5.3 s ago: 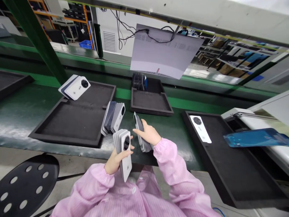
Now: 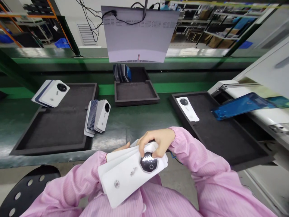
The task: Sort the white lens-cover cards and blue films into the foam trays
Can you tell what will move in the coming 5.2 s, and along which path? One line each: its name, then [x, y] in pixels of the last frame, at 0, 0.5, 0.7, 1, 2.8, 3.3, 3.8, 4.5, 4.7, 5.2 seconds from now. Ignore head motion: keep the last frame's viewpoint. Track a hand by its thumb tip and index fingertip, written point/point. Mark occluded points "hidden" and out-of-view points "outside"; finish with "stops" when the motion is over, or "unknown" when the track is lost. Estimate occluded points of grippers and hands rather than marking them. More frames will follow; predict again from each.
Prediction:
stack of white lens-cover cards: [121, 158] [123, 163] [124, 159] [129, 146] [137, 125] [134, 123] [127, 123] [118, 127] [121, 126] [117, 125]
stack of white lens-cover cards: [133, 174] [128, 174] [124, 172] [140, 151] [149, 123] [147, 120] [144, 119] [151, 128] [144, 124] [154, 116]
left hand: [132, 143]/[138, 154] [127, 160]/[142, 169] [125, 160]/[138, 162] [134, 151]/[139, 148] [143, 140]/[142, 124] [138, 140]/[137, 124] [137, 138]/[137, 127] [129, 132]/[127, 121] [130, 128]/[132, 122] [130, 133]/[127, 125]
right hand: [154, 159]/[143, 158] [152, 163]/[132, 145] [147, 159]/[134, 134] [137, 135]/[137, 116] [135, 140]/[134, 129] [134, 135]/[134, 125] [136, 134]/[136, 124] [138, 136]/[144, 121] [137, 134]/[143, 117] [146, 127]/[151, 117]

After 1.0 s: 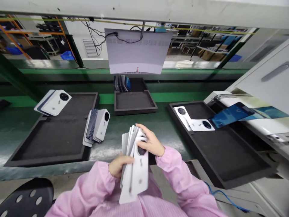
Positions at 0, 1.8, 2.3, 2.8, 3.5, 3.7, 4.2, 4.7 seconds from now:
stack of white lens-cover cards: [128, 158] [137, 136] [134, 133] [127, 133] [117, 137] [121, 136] [116, 135] [126, 125]
stack of white lens-cover cards: [139, 163] [148, 133] [147, 130] [144, 129] [151, 139] [144, 134] [154, 127] [147, 128]
left hand: [133, 163]/[139, 160] [142, 151]/[141, 134] [138, 151]/[137, 134] [136, 149]/[137, 137] [129, 142]/[127, 131] [129, 138]/[131, 132] [129, 143]/[127, 135] [131, 139]/[127, 131]
right hand: [136, 146]/[136, 127] [134, 151]/[134, 139] [133, 146]/[134, 135] [135, 144]/[135, 134] [138, 146]/[143, 131] [136, 145]/[143, 127] [146, 137]/[150, 127] [146, 138]/[156, 123]

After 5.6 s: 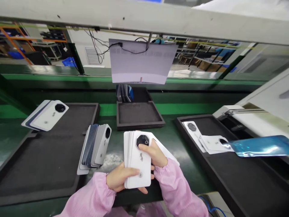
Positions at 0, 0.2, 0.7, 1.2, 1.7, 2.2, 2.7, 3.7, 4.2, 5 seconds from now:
stack of white lens-cover cards: [137, 159] [139, 161] [138, 158] [137, 153] [137, 154] [139, 153] [139, 154] [131, 145] [131, 146] [127, 148]
left hand: [142, 172]/[149, 162] [140, 171]/[149, 164] [139, 167]/[147, 164] [136, 159]/[145, 156] [139, 163]/[146, 157] [142, 167]/[149, 152] [142, 163]/[150, 156] [138, 160]/[138, 145] [136, 159]/[138, 144] [135, 161]/[137, 156]
right hand: [139, 145]/[137, 133] [141, 146]/[139, 134] [142, 144]/[140, 138] [142, 140]/[139, 136] [141, 139]/[139, 134] [144, 138]/[144, 130] [143, 139]/[141, 134] [140, 146]/[138, 135] [140, 145]/[138, 135] [140, 146]/[138, 142]

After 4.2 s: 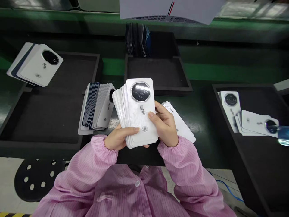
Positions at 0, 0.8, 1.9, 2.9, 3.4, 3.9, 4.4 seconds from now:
stack of white lens-cover cards: [137, 113] [130, 115] [129, 115] [130, 115] [130, 114] stops
single white lens-cover card: hidden hidden [135, 114] [136, 116] [136, 116] [136, 116] [145, 109]
small bunch of white lens-cover cards: hidden hidden [153, 105] [152, 105] [153, 105] [153, 105] [163, 100]
left hand: [142, 129]/[147, 112] [140, 131]/[143, 126] [138, 122]/[139, 110] [141, 125]/[143, 112] [141, 127]/[146, 117] stops
right hand: [150, 113]/[148, 99] [148, 114]/[147, 109] [156, 106]/[156, 103] [155, 110]/[154, 107] [156, 111]/[156, 107] [156, 110]/[155, 107] [164, 107]/[164, 103]

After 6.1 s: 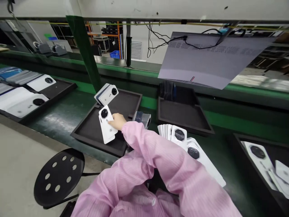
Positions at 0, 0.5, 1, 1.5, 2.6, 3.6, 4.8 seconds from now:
small bunch of white lens-cover cards: [107, 119] [138, 100] [193, 140] [187, 143] [204, 140] [196, 146] [196, 142]
right hand: [109, 122]/[110, 122] [147, 105]/[145, 105] [199, 143]/[199, 142] [191, 146]/[192, 147] [208, 146]/[207, 142] [201, 147]/[197, 143] [201, 145]/[199, 141]

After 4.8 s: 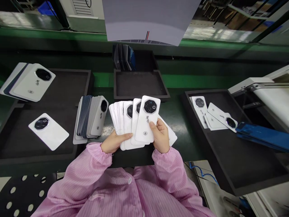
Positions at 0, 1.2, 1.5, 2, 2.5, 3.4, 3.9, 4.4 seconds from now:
stack of white lens-cover cards: [123, 124] [125, 124] [125, 125] [123, 124] [126, 124] [130, 127] [132, 131] [133, 133]
small bunch of white lens-cover cards: [147, 119] [165, 116] [163, 120] [145, 124] [167, 117] [153, 125] [163, 122] [168, 119]
left hand: [133, 134]/[135, 124] [131, 134]/[136, 125] [130, 135]/[133, 126] [130, 131]/[134, 125] [129, 134]/[132, 125] [134, 136]/[135, 127] [134, 141]/[136, 133] [134, 142]/[136, 136]
right hand: [151, 122]/[150, 117] [162, 122]/[163, 117] [162, 124]/[163, 119] [148, 128]/[148, 120] [169, 122]/[170, 117] [154, 128]/[154, 121] [167, 126]/[167, 121] [172, 123]/[172, 118]

